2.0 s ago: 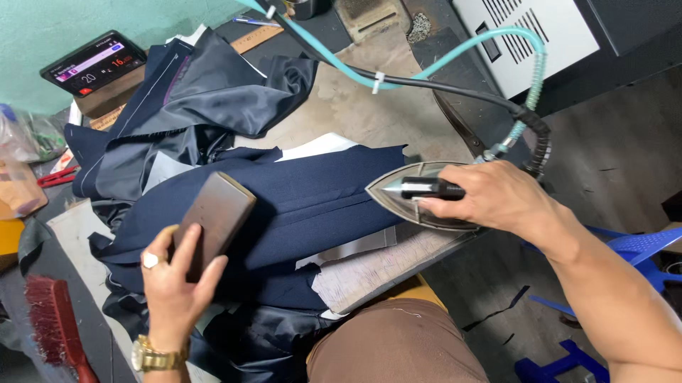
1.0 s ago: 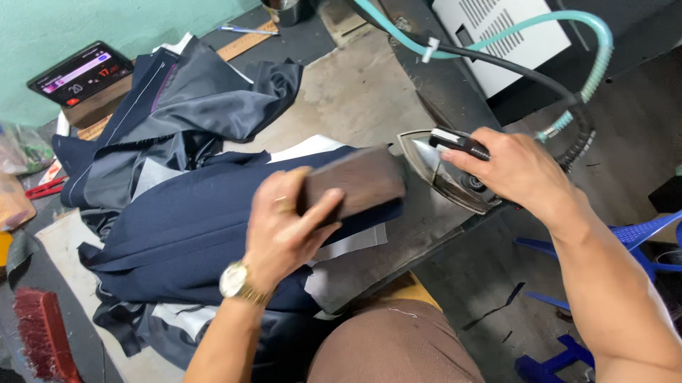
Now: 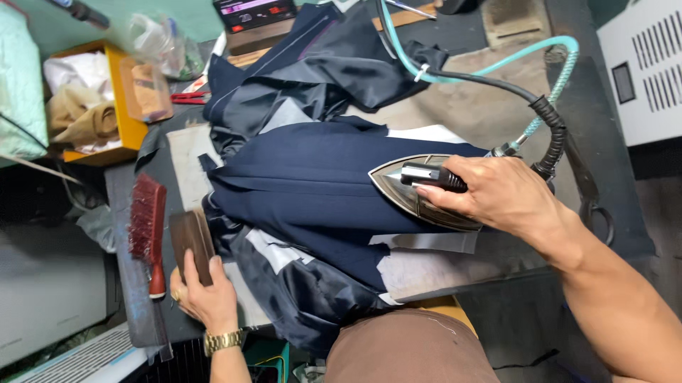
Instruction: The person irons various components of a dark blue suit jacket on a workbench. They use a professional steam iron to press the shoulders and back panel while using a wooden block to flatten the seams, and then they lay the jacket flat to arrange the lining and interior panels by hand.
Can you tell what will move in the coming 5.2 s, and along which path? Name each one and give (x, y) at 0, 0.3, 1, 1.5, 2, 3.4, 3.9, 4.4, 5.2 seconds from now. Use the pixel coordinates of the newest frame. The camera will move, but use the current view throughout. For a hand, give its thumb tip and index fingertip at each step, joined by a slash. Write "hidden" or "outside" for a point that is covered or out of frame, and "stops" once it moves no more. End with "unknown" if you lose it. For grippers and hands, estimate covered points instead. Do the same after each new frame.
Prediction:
steam iron: (435, 191) (413, 192) (352, 188) (298, 185) (290, 183) (300, 182) (300, 178) (302, 185) (304, 182)
dark wooden block: (192, 245) (176, 276) (167, 271) stops
left hand: (215, 259)/(190, 251) (189, 261)/(175, 247) (246, 206)/(226, 187) (197, 257)/(173, 251) (196, 255)/(173, 249) (124, 268)/(126, 269) unknown
right hand: (426, 196)/(455, 178) (407, 197)/(436, 180) (324, 190)/(358, 183) (268, 186)/(305, 174) (257, 181)/(292, 168) (268, 183)/(304, 164) (261, 181)/(298, 165) (270, 184)/(304, 166) (273, 186)/(310, 166)

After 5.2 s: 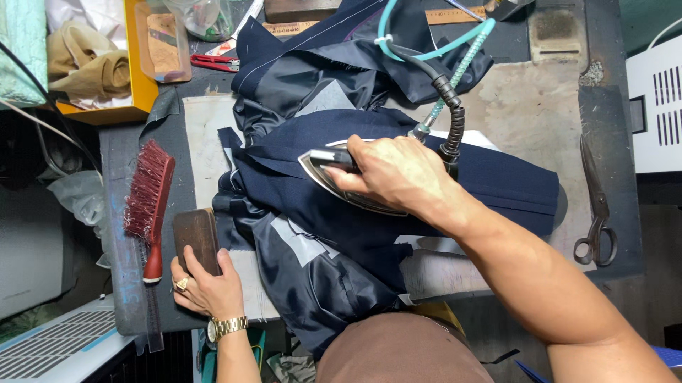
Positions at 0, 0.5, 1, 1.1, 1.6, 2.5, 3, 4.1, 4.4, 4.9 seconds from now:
steam iron: (362, 176) (357, 172) (401, 174) (428, 177) (470, 182) (475, 185) (486, 188) (559, 198) (562, 200) (567, 202)
dark wooden block: (197, 250) (197, 250) (247, 178) (324, 160) (356, 169) (356, 172) (355, 170) (425, 188) (425, 189) (423, 181)
left hand: (221, 252)/(189, 249) (222, 251)/(188, 247) (262, 207)/(236, 179) (320, 194)/(312, 157) (342, 192)/(355, 166) (344, 194)/(356, 166) (342, 195)/(353, 165) (410, 212)/(424, 186) (409, 213)/(424, 187) (405, 204)/(417, 178)
right hand: (329, 175)/(368, 159) (318, 177)/(355, 160) (370, 169)/(406, 160) (406, 167)/(432, 164) (450, 201)/(482, 188) (449, 196)/(479, 190) (467, 200)/(493, 191) (532, 208)/(558, 202) (537, 204)/(560, 199) (540, 208)/(564, 201)

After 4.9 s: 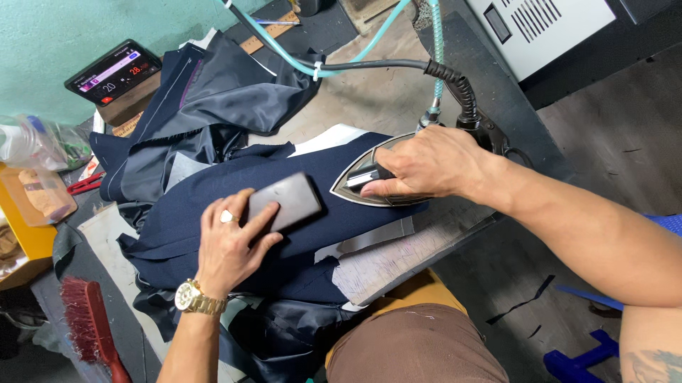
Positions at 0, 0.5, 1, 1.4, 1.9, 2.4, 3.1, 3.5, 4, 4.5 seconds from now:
steam iron: (394, 171) (427, 162) (428, 171) (383, 176) (380, 171) (437, 156) (488, 149) (476, 116) (390, 84) (384, 71)
dark wooden block: (282, 205) (318, 202) (276, 200) (271, 204) (270, 203) (341, 192) (394, 173) (393, 172) (152, 345) (144, 379)
left hand: (279, 233)/(276, 206) (316, 227)/(317, 201) (283, 229)/(272, 204) (279, 230)/(266, 206) (279, 230)/(266, 206) (341, 220)/(339, 194) (390, 200)/(394, 174) (387, 199)/(393, 170) (177, 343)/(150, 351) (181, 328)/(171, 320)
right hand: (366, 191)/(400, 168) (407, 177)/(444, 160) (410, 207)/(440, 173) (347, 202)/(386, 172) (350, 192)/(384, 166) (407, 133)/(450, 139) (479, 124)/(514, 136) (458, 96)/(474, 98) (362, 70)/(362, 51) (411, 131)/(412, 132)

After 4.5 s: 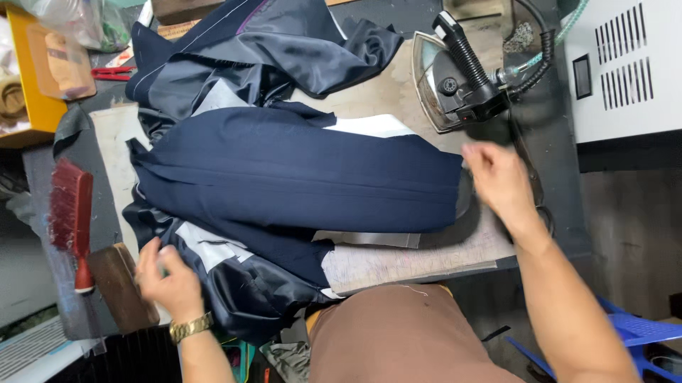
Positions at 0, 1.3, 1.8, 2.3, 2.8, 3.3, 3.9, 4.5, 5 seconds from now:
dark blue suit jacket: (277, 165) (292, 196) (321, 171) (309, 174) (309, 180) (303, 180) (299, 178) (302, 183) (305, 180)
left hand: (165, 250)/(158, 239) (161, 196)/(161, 166) (180, 125)/(172, 156) (149, 153)/(151, 160) (238, 206)/(222, 163) (212, 204)/(195, 165) (176, 187)/(147, 153) (221, 199)/(200, 180) (183, 201)/(167, 184)
right hand: (465, 151)/(463, 152) (486, 168)/(491, 157) (456, 145)/(452, 153) (437, 153)/(454, 148) (367, 209)/(385, 192) (340, 223)/(349, 202) (306, 227)/(314, 197) (401, 145)/(414, 128) (475, 107)/(468, 78)

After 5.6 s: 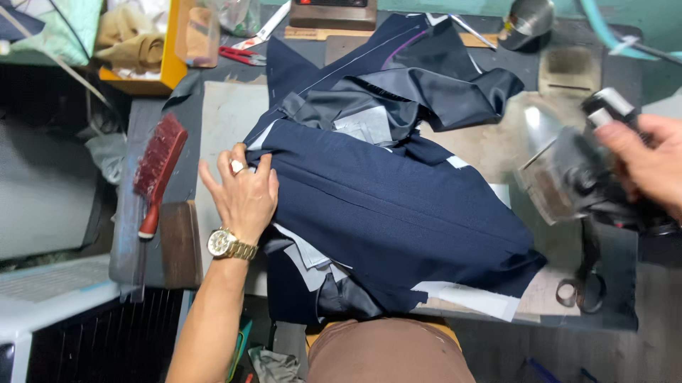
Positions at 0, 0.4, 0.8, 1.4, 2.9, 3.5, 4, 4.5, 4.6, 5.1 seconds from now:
steam iron: (584, 165) (419, 216) (351, 191) (310, 175) (398, 213) (348, 196) (320, 179) (315, 175) stops
left hand: (270, 173)/(267, 156) (263, 172)/(263, 156) (257, 172)/(257, 154) (242, 164)/(251, 145) (194, 224)/(177, 209) stops
right hand: (601, 126)/(606, 146) (404, 223)/(432, 212) (324, 191)/(359, 186) (270, 164)/(305, 160) (388, 217)/(419, 212) (327, 196)/(359, 189) (289, 173)/(324, 165) (285, 169)/(318, 164) stops

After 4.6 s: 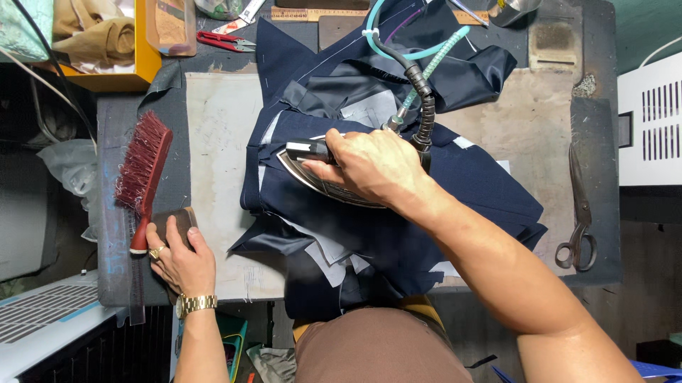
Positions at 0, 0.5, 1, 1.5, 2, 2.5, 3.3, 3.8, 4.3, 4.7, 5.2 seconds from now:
steam iron: (341, 168) (340, 169) (342, 166) (415, 186) (499, 211) (566, 194) (559, 75) (573, 74) stops
dark wooden block: (175, 236) (175, 236) (183, 241) (349, 136) (423, 164) (436, 160) (211, 247) (210, 263) stops
dark blue suit jacket: (368, 213) (368, 213) (368, 213) (368, 213) (368, 213) (368, 213) (368, 213) (394, 182) (434, 182) (442, 194) (438, 183)
padded sleeve pressing board: hidden hidden hidden hidden hidden hidden hidden hidden (293, 161) (252, 157) (260, 157)
left hand: (193, 231)/(172, 217) (193, 230)/(174, 216) (213, 241)/(174, 233) (305, 188)/(297, 148) (366, 199)/(389, 175) (345, 192)/(365, 166) (193, 270)/(158, 264) (232, 175)/(236, 166) (267, 164)/(272, 163) (159, 137)/(168, 139) (350, 248)/(341, 234)
right hand: (310, 166)/(342, 154) (309, 164)/(339, 154) (306, 169)/(343, 150) (394, 197)/(424, 179) (496, 227)/(534, 219) (577, 185)/(580, 178) (546, 98)/(572, 76) (527, 255)/(526, 220) (589, 244)/(586, 251) (589, 275)/(589, 271) (349, 120)/(337, 116)

